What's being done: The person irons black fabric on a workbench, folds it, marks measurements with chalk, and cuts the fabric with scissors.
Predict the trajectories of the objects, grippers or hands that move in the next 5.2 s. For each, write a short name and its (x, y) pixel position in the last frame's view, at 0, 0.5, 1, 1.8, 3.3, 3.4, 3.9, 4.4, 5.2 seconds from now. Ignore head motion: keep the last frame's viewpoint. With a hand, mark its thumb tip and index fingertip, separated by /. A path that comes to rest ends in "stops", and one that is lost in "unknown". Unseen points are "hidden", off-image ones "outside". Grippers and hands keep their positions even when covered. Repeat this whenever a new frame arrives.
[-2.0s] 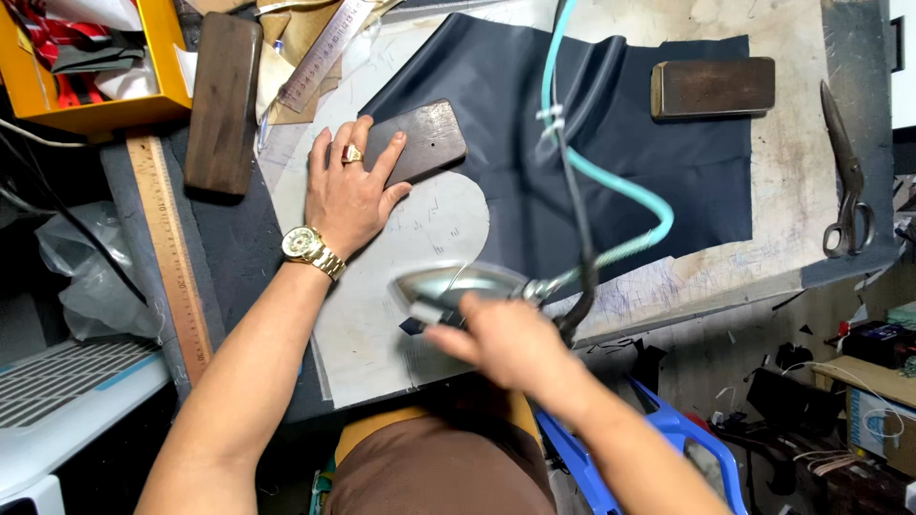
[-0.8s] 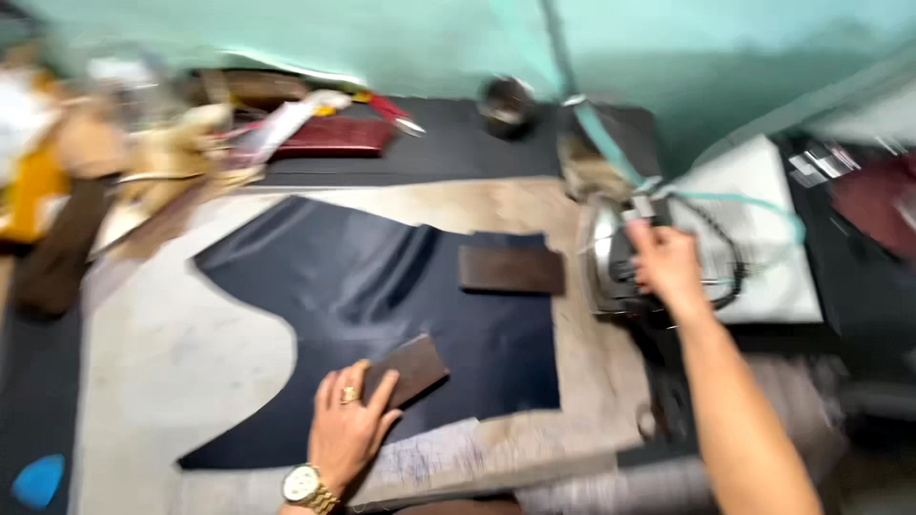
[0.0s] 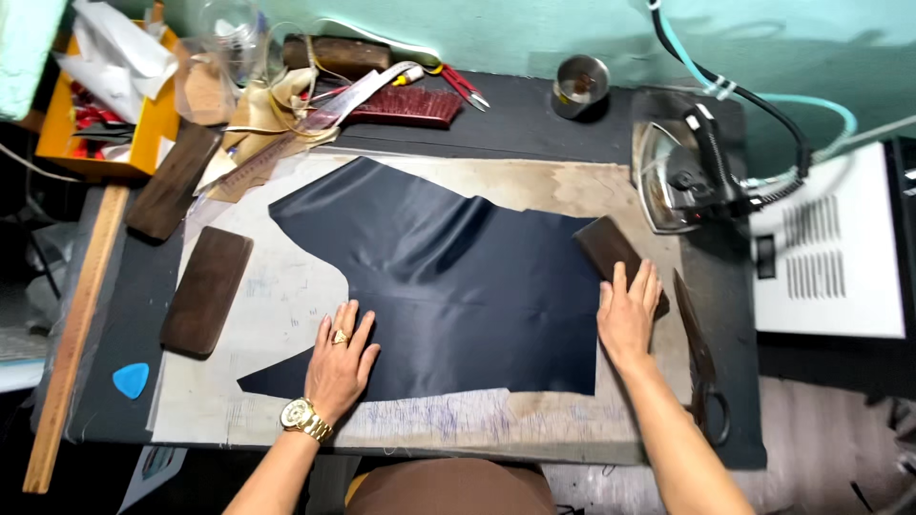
black fabric piece: (437, 286) (429, 318) (442, 325) (449, 316) stops
dark wooden block: (206, 290) (206, 290) (206, 290) (206, 290) (206, 290) (206, 290) (206, 290) (214, 286) (220, 275)
dark wooden block: (618, 263) (642, 271) (642, 271) (642, 271) (642, 271) (642, 271) (642, 271) (643, 259) (354, 387)
left hand: (378, 344)/(373, 312) (377, 382)/(367, 348) (365, 290)/(354, 258) (421, 376)/(414, 343) (400, 319)/(398, 293) (401, 348)/(402, 331) (392, 351)/(381, 326) (265, 287)/(223, 263) (243, 290)/(215, 259)
right hand: (605, 285)/(620, 264) (532, 363)/(549, 347) (557, 328)/(568, 307) (472, 435)/(473, 423) (529, 389)/(536, 380) (512, 416)/(516, 407) (549, 379)/(560, 367) (617, 278)/(644, 263) (357, 398)/(348, 386)

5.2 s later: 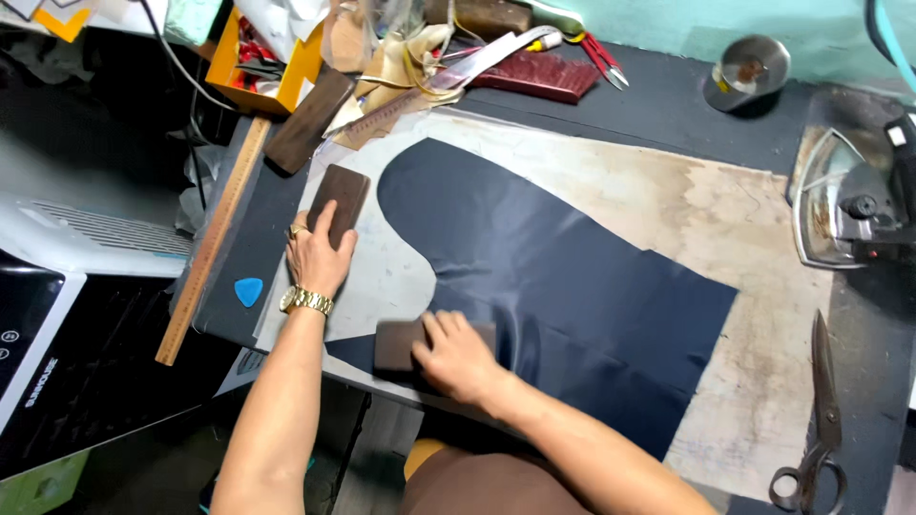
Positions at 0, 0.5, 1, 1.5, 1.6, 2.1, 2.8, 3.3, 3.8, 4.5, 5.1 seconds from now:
steam iron with black handle: (863, 197) (863, 197) (862, 198) (877, 210) (877, 234) (486, 272) (429, 258) (396, 201) (351, 144) (440, 175) (514, 170)
dark wooden block: (332, 215) (498, 264) (372, 167) (421, 233) (369, 227) (327, 237) (325, 235) (314, 274) (406, 220) (387, 242) (399, 148)
dark wooden block: (432, 348) (435, 371) stops
left hand: (350, 233)/(333, 199) (497, 293)/(502, 256) (393, 196)/(376, 164) (422, 264)/(421, 229) (379, 256)/(369, 223) (342, 259)/(318, 234) (336, 255)/(312, 233) (326, 292)/(306, 268) (396, 237)/(395, 210) (380, 259)/(375, 233) (392, 168)/(385, 141)
right hand: (435, 359)/(429, 346) (734, 248)/(773, 240) (885, 255)/(906, 232) (890, 206)/(895, 236) (893, 199)/(897, 225) (471, 300)/(499, 275) (402, 293)/(425, 258) (358, 221)/(384, 191) (301, 149)/(351, 131) (399, 163)/(442, 157) (507, 142)/(537, 153)

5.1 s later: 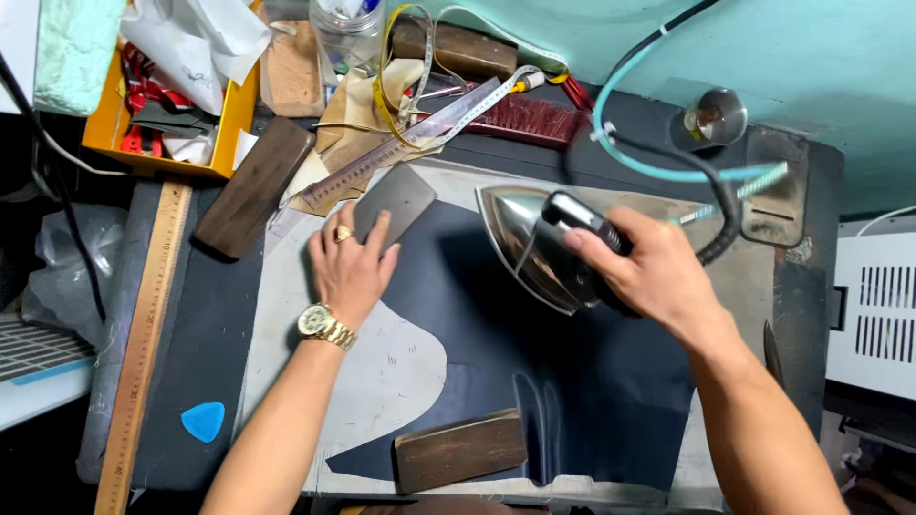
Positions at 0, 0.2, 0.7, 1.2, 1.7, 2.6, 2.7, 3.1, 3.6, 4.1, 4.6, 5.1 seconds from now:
steam iron with black handle: (558, 250) (563, 297) (586, 240) (698, 355) (666, 330) (719, 364) (736, 358) (827, 256) (817, 241) (808, 226) stops
black fabric piece: (522, 343) (522, 343) (522, 343) (522, 343) (522, 343) (522, 343) (522, 343) (522, 343) (522, 343) (522, 343) (522, 343) (538, 363)
dark wooden block: (386, 210) (373, 213) (518, 328) (505, 215) (529, 314) (595, 327) (625, 383) (689, 278) (673, 189) stops
dark wooden block: (459, 451) (459, 451) (459, 451) (459, 451) (459, 451) (459, 451) (459, 451) (460, 448) (460, 446) (349, 349) (286, 306) (286, 306)
left hand: (394, 243)/(385, 214) (384, 246)/(373, 216) (515, 352)/(532, 326) (524, 252)/(531, 224) (544, 347)/(554, 320) (609, 359)/(627, 335) (629, 399)/(653, 380) (695, 301)/(725, 284) (481, 479)/(475, 422) (378, 396)/(358, 370) (420, 434)/(400, 395) (401, 477)/(387, 443)
right hand: (576, 240)/(601, 245) (562, 290)/(583, 286) (581, 225)/(611, 229) (714, 340)/(724, 348) (667, 322)/(689, 327) (732, 360)/(744, 353) (755, 347)/(761, 349) (867, 219)/(869, 248) unknown

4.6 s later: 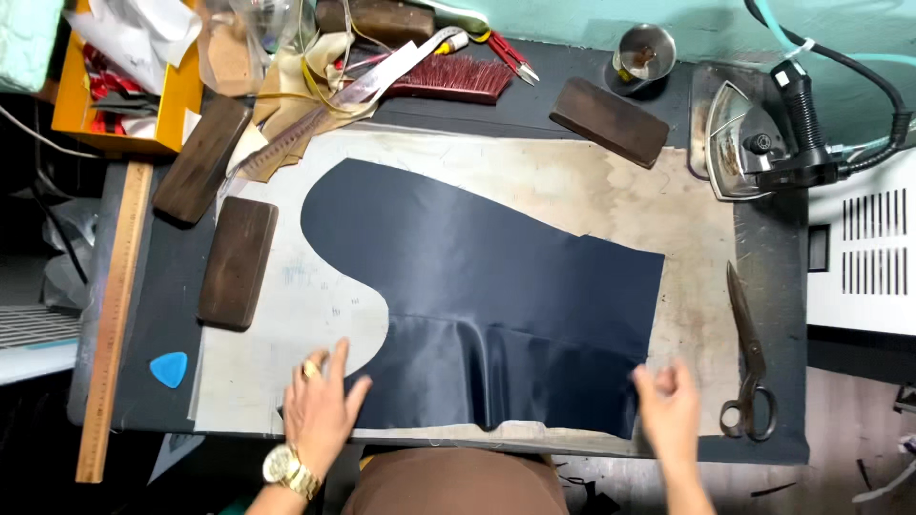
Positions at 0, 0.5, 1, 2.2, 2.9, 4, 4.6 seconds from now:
black fabric piece: (487, 300) (490, 313) (454, 350) (475, 268) (484, 331) stops
left hand: (364, 375)/(343, 339) (349, 417)/(338, 387) (272, 394)/(268, 394) (333, 273)/(319, 254) (338, 345)/(315, 325) (435, 391)/(432, 365) (431, 395)/(430, 368)
right hand: (640, 366)/(677, 357) (628, 407)/(642, 396) (664, 396)/(658, 396) (642, 307)/(659, 295) (654, 364)/(677, 355) (633, 363)/(655, 363) (653, 363)/(671, 376)

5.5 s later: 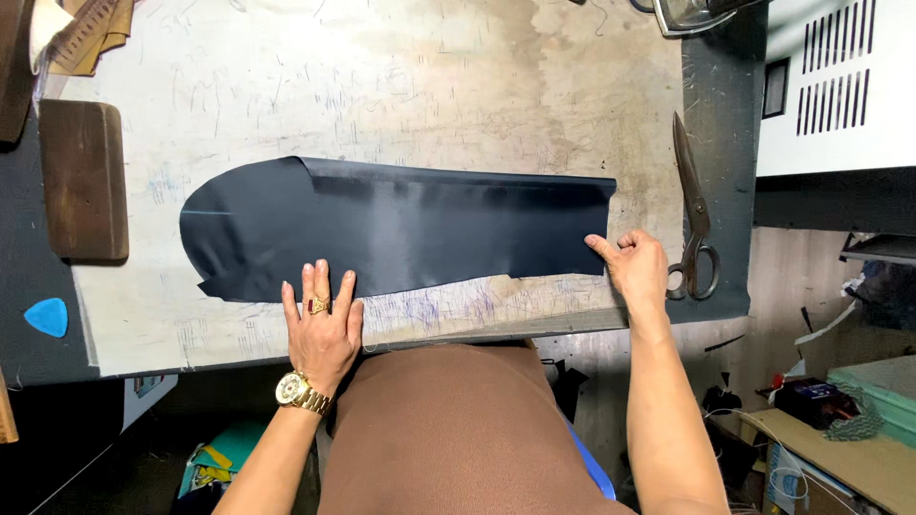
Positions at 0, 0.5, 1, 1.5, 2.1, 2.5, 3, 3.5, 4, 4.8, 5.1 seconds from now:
black fabric piece: (401, 229) (411, 237) (425, 232) (410, 236) (411, 236) (389, 233) (402, 235) stops
left hand: (358, 301)/(354, 272) (350, 309)/(336, 280) (313, 306)/(291, 281) (227, 317)/(198, 292) (228, 316)/(199, 293) (257, 314)/(232, 288) (355, 301)/(351, 273) (354, 299)/(353, 271) (355, 299)/(351, 271) stops

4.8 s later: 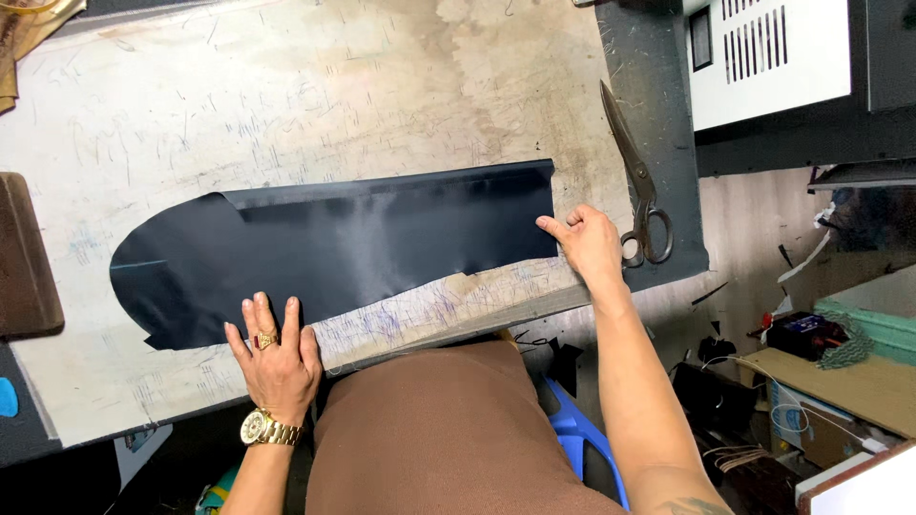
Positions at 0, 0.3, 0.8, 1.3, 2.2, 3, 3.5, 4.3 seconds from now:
large tailor's scissors: (637, 180) (637, 180) (637, 180) (637, 180) (637, 180) (637, 180) (634, 193) (562, 356)
left hand: (307, 326)/(295, 299) (305, 331)/(293, 303) (297, 334)/(282, 308) (297, 336)/(279, 309) (109, 322)/(120, 304) (431, 266)/(443, 259) (467, 258)/(481, 249) (485, 249)/(499, 241)
right hand: (539, 223)/(567, 230) (543, 226)/(575, 235) (545, 222)/(577, 240) (544, 223)/(575, 242) (331, 282)/(342, 277) (607, 243)/(609, 232) (638, 255)/(644, 239) (552, 396)/(545, 405)

